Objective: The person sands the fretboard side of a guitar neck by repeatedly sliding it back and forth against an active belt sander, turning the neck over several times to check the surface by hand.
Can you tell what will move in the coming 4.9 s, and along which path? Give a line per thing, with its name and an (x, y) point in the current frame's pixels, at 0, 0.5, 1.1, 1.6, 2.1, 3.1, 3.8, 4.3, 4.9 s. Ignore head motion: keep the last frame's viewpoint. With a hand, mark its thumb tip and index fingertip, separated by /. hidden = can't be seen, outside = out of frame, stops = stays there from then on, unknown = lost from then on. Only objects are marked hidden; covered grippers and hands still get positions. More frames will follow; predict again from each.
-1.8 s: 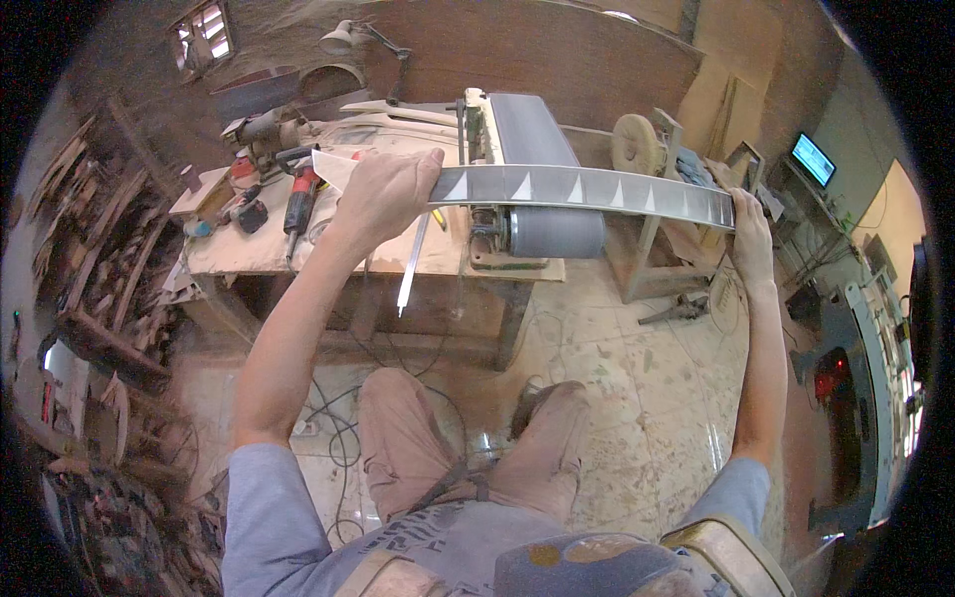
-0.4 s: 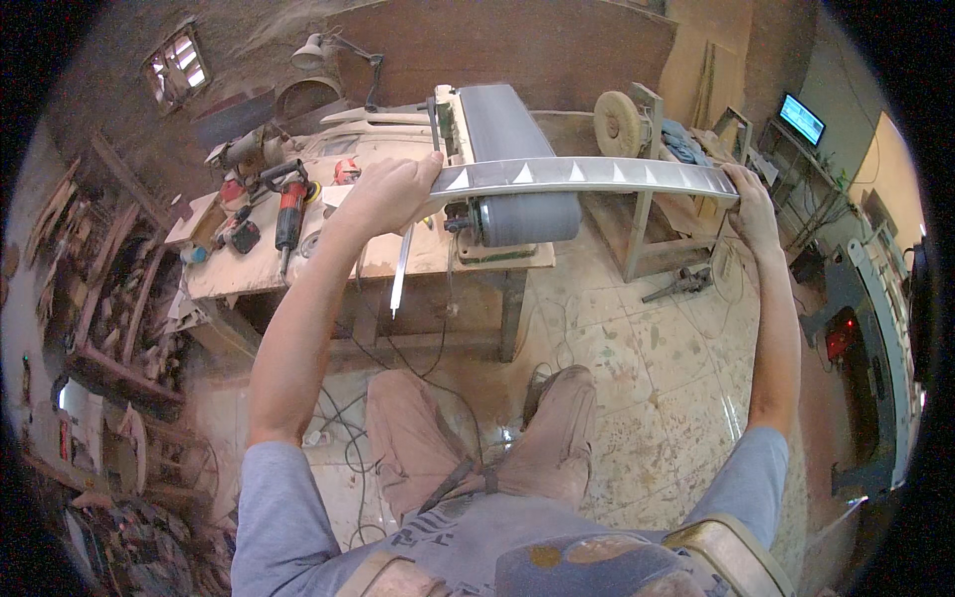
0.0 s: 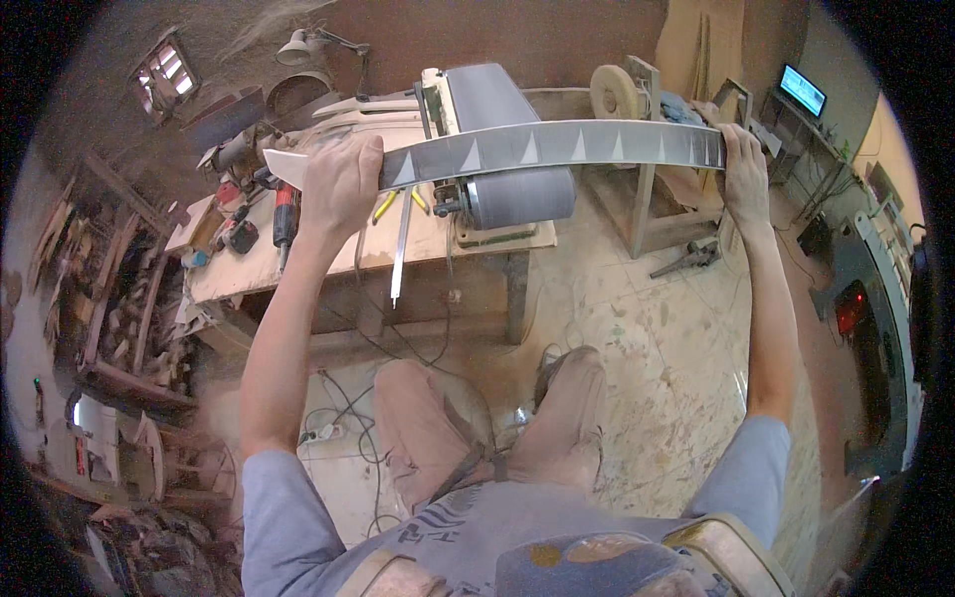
guitar neck with triangular fretboard inlays: (504, 148) (507, 153) (509, 152) (486, 157) (476, 155) (515, 151) (487, 156) (465, 146) (489, 167)
left hand: (380, 143)/(372, 160) (384, 148)/(376, 165) (390, 144)/(377, 153) (351, 173)/(352, 166) (339, 165)/(336, 166) (392, 154)/(380, 163) (353, 175)/(349, 171) (319, 147)/(321, 192) (363, 151)/(356, 173)
right hand: (726, 160)/(724, 124) (730, 162)/(726, 128) (739, 156)/(737, 128) (723, 173)/(708, 132) (693, 160)/(700, 125) (730, 168)/(725, 135) (721, 160)/(716, 127) (751, 185)/(721, 149) (732, 184)/(713, 150)

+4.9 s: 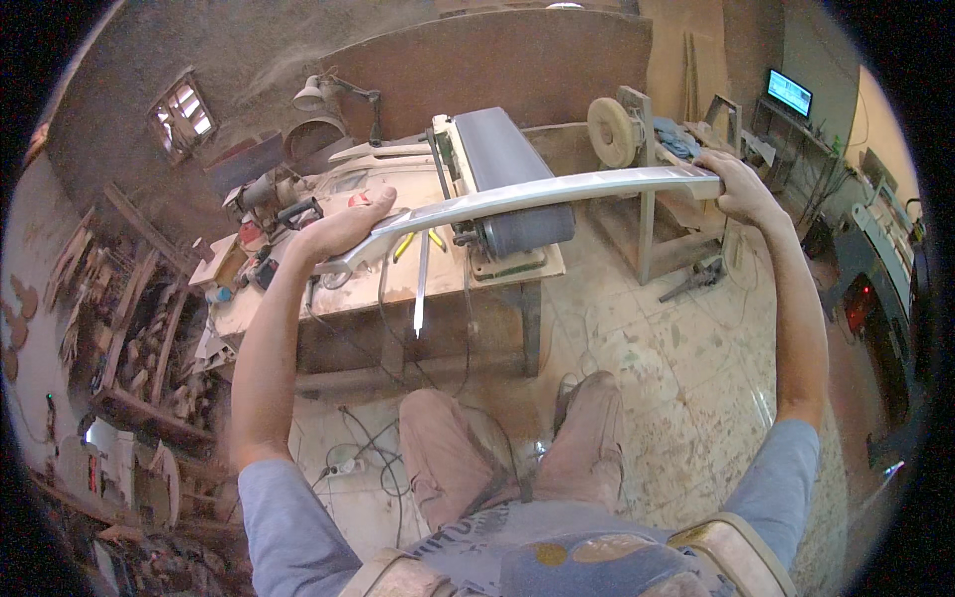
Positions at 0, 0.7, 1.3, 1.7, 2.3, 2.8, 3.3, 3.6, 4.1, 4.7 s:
guitar neck with triangular fretboard inlays: (500, 200) (511, 183) (527, 185) (529, 181) (513, 185) (508, 188) (505, 185) (499, 188) (488, 188) (453, 205)
left hand: (387, 190)/(379, 210) (396, 181)/(389, 200) (423, 199)/(419, 196) (431, 187)/(424, 180) (403, 180)/(397, 197) (392, 196)/(384, 206) (384, 187)/(377, 204) (376, 209)/(374, 200) (360, 204)/(354, 209) (324, 239)/(331, 228)
right hand: (721, 192)/(700, 163) (718, 168)/(709, 141) (726, 177)/(711, 146) (731, 175)/(721, 140) (717, 167)/(713, 141) (709, 182)/(701, 143) (710, 158)/(706, 138) (682, 169)/(692, 140) (688, 159)/(688, 137) (662, 181)/(652, 149)

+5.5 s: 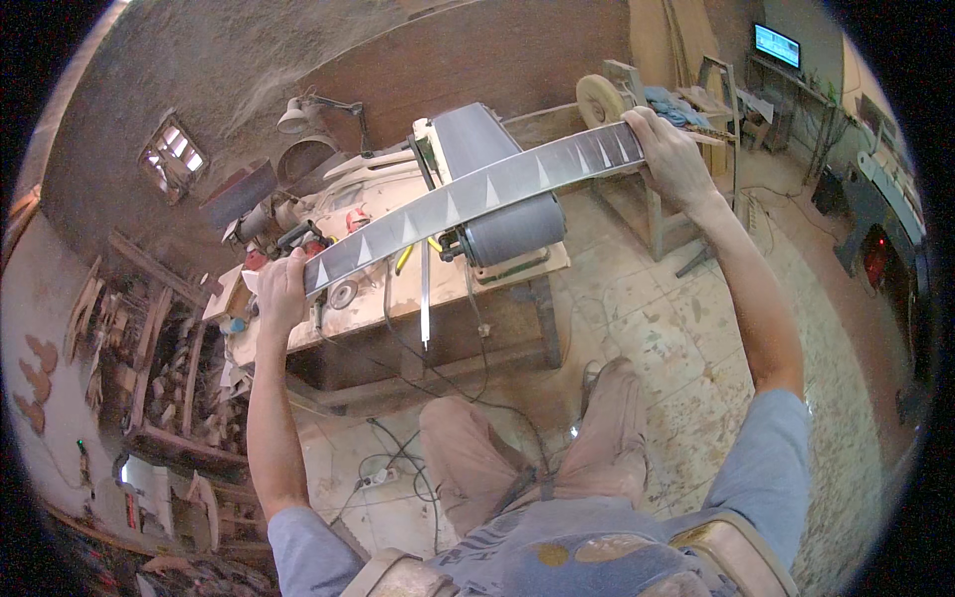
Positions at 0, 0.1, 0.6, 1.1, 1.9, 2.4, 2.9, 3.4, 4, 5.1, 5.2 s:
guitar neck with triangular fretboard inlays: (418, 219) (413, 221) (411, 221) (404, 226) (399, 227) (396, 229) (415, 231) (433, 223) (411, 220) (450, 214) (457, 211)
left hand: (305, 262)/(300, 266) (297, 261)/(295, 265) (285, 268)/(289, 270) (287, 279)/(284, 268) (276, 277)/(275, 280) (282, 278)/(275, 266) (279, 264)/(290, 293) (288, 257)/(304, 282) (301, 243)/(304, 269) (348, 255)/(349, 253) (352, 248)/(353, 244)
right hand: (641, 140)/(631, 119) (641, 137)/(631, 116) (630, 148)/(617, 124) (623, 159)/(607, 133) (618, 169)/(599, 136) (618, 149)/(608, 123) (695, 210)/(653, 187) (704, 207)/(657, 180) (649, 170)/(620, 140) (679, 153)/(662, 116) (696, 151)/(668, 120)

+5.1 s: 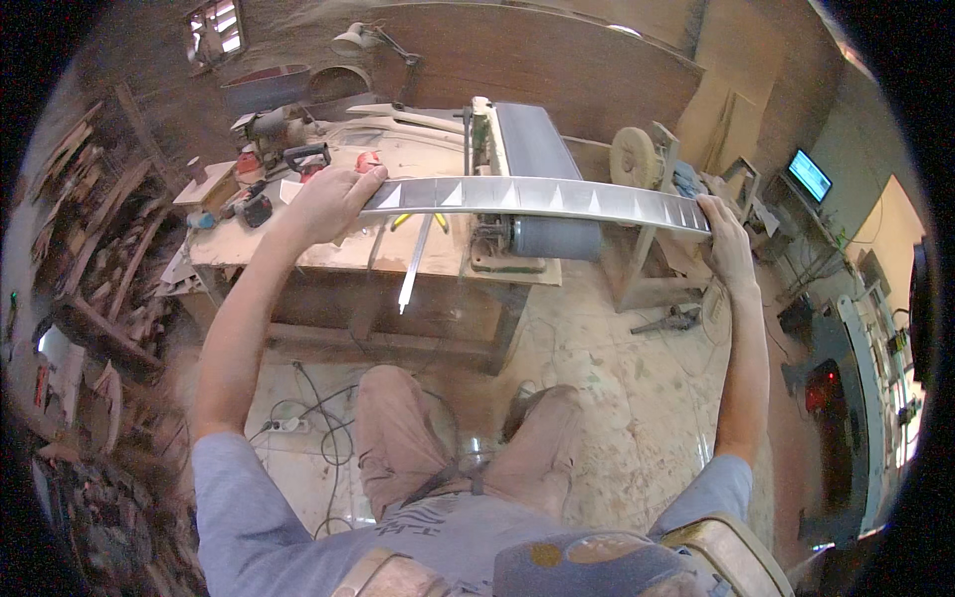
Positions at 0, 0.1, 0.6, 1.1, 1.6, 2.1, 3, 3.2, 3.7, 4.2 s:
guitar neck with triangular fretboard inlays: (489, 194) (497, 194) (552, 188) (567, 195) (568, 199) (565, 191) (574, 192) (575, 194) (570, 194) (564, 191)
left hand: (375, 189)/(372, 188) (382, 184)/(380, 181) (455, 155)/(440, 160) (477, 189)/(477, 173) (480, 191)/(473, 185) (482, 178)/(475, 173) (492, 160)/(474, 162) (485, 174)/(471, 173) (481, 179)/(479, 167) (482, 165)/(458, 170)
right hand: (699, 230)/(701, 195) (713, 235)/(704, 200) (743, 231)/(744, 209) (744, 234)/(738, 206) (736, 234)/(734, 200) (733, 223)/(733, 191) (753, 217)/(756, 203) (742, 233)/(745, 204) (740, 231)/(738, 200) (741, 224)/(745, 200)

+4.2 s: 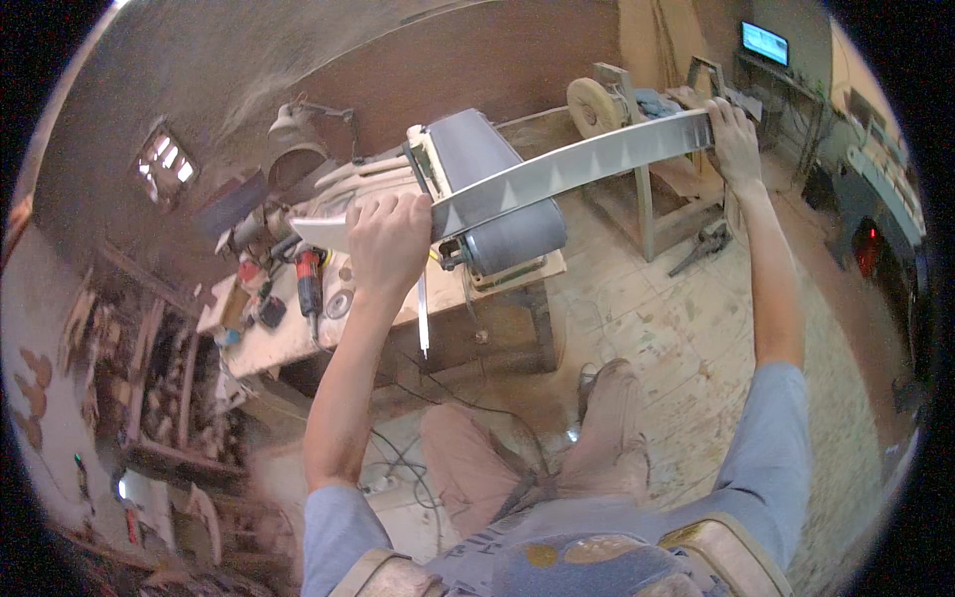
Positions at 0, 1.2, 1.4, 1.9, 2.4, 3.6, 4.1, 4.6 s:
guitar neck with triangular fretboard inlays: (522, 184) (497, 198) (489, 195) (478, 208) (417, 287) (379, 381) stops
left hand: (428, 200)/(412, 213) (385, 237)/(382, 245) (382, 231)/(376, 241) (360, 232)/(355, 248) (182, 368)/(201, 344) (358, 377)/(319, 331) (370, 363)/(328, 331) (350, 337)/(343, 339)
right hand: (718, 129)/(710, 102) (694, 135)/(679, 114) (691, 133)/(677, 109) (691, 151)/(683, 124) (670, 354)/(665, 331) (561, 444)/(545, 413) (558, 463)/(546, 436) (537, 483)/(529, 464)

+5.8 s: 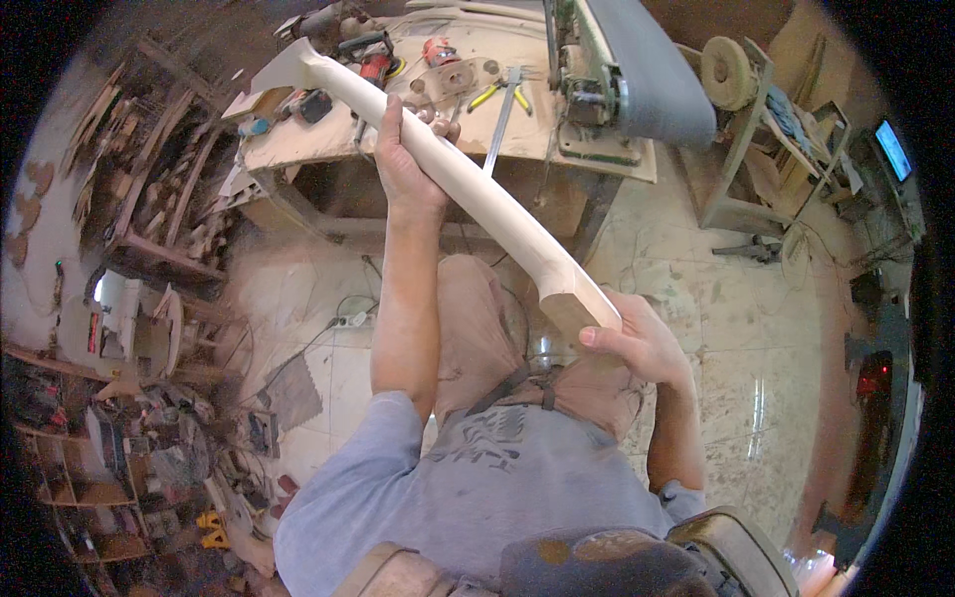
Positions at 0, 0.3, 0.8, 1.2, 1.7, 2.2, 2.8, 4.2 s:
guitar neck with triangular fretboard inlays: (460, 179) (539, 100) (580, 65) (576, 61) (571, 58) (574, 60) (557, 66) (564, 59)
left hand: (386, 98)/(408, 106) (418, 29)/(444, 35) (533, 46)/(539, 42) (521, 59)/(530, 35) (496, 62)/(498, 31) (487, 59)/(494, 33) (460, 63)/(470, 42) (495, 67)/(512, 28)
right hand: (583, 335)/(573, 303) (720, 286)/(706, 218) (790, 156)/(776, 118) (780, 144)/(772, 101) (766, 124)/(760, 91) (755, 135)/(751, 95) (746, 140)/(739, 97) (789, 132)/(789, 98)

